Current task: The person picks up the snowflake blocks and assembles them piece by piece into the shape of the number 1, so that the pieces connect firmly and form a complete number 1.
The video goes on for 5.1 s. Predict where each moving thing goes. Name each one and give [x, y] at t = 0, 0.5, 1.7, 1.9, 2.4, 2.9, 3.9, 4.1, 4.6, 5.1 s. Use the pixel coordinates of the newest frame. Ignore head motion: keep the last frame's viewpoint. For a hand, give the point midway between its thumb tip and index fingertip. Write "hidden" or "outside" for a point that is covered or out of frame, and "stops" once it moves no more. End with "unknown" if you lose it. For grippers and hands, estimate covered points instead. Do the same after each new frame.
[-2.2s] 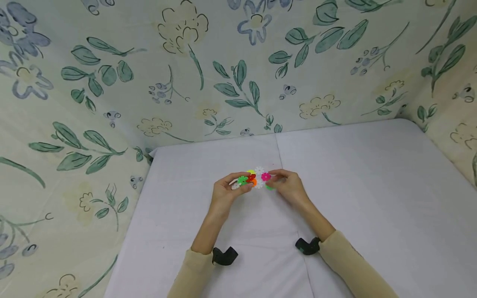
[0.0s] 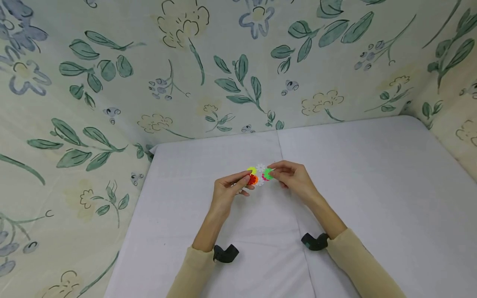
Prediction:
white, green and red snowflake block chain: [250, 180] [252, 182] [246, 189] [245, 188] [246, 189] [245, 187] [243, 182] stops
green snowflake block: [268, 174] [264, 173] [260, 178] [259, 178] [261, 179] [261, 177] [259, 176] stops
right hand: [274, 171] [271, 171] [268, 178] [267, 179] [269, 179] [269, 177] stops

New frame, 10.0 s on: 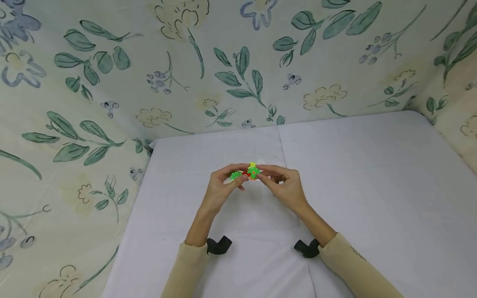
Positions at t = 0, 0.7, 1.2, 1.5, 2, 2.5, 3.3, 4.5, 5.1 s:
green snowflake block: [253, 171] [251, 175] [250, 175] [248, 174] [249, 174] [252, 175] [252, 172] [254, 180] [251, 181]
pink snowflake block: [267, 170] [267, 170] [267, 170] [267, 170] [267, 170] [269, 173] [267, 174] [261, 174] [258, 179]
left hand: [252, 173] [255, 178] [253, 175] [252, 176] [253, 175] [255, 176] [255, 174] [258, 181] [255, 181]
right hand: [261, 173] [260, 175] [264, 170] [270, 168] [273, 172] [272, 174] [271, 170] [269, 173] [265, 176]

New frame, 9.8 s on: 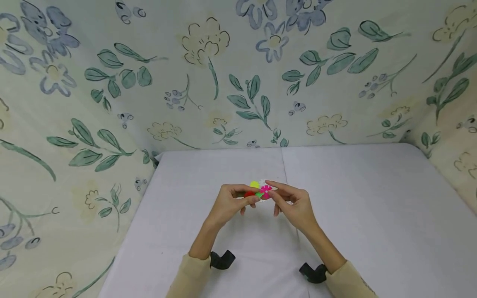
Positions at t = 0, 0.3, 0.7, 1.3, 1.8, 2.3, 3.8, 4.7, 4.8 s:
white, green and red snowflake block chain: [247, 195] [246, 194] [247, 195] [246, 194] [238, 189] [236, 201] [243, 208] stops
green snowflake block: [259, 195] [258, 195] [259, 196] [257, 195] [248, 186] [246, 187] [255, 196] stops
pink snowflake block: [266, 192] [266, 193] [266, 193] [263, 192] [253, 181] [250, 179] [258, 187] stops
left hand: [263, 196] [263, 196] [264, 197] [262, 195] [252, 186] [253, 186] [261, 190] stops
right hand: [273, 190] [273, 191] [272, 192] [270, 191] [268, 195] [266, 197] [270, 202] [270, 197] [271, 195]

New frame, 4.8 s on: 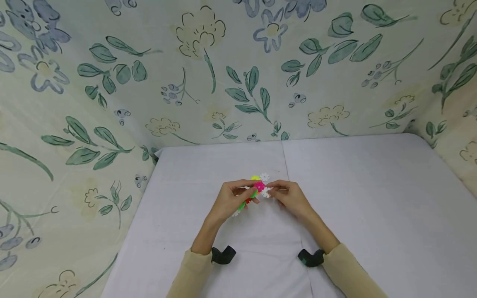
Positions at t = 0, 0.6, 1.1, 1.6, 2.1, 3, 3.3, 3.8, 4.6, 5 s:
white, green and red snowflake block chain: [243, 206] [243, 206] [243, 204] [248, 199] [248, 199] [243, 190] [243, 190] [242, 188] [238, 190] [239, 191]
green snowflake block: [255, 194] [255, 196] [255, 195] [253, 196] [253, 196] [246, 187] [246, 187] [245, 186] hidden hidden
white snowflake block: [266, 192] [269, 183] [268, 183] [264, 185] [265, 184] [263, 186] [262, 187] stops
right hand: [271, 190] [276, 179] [274, 180] [269, 183] [271, 182] [268, 182] [268, 182] [267, 181] stops

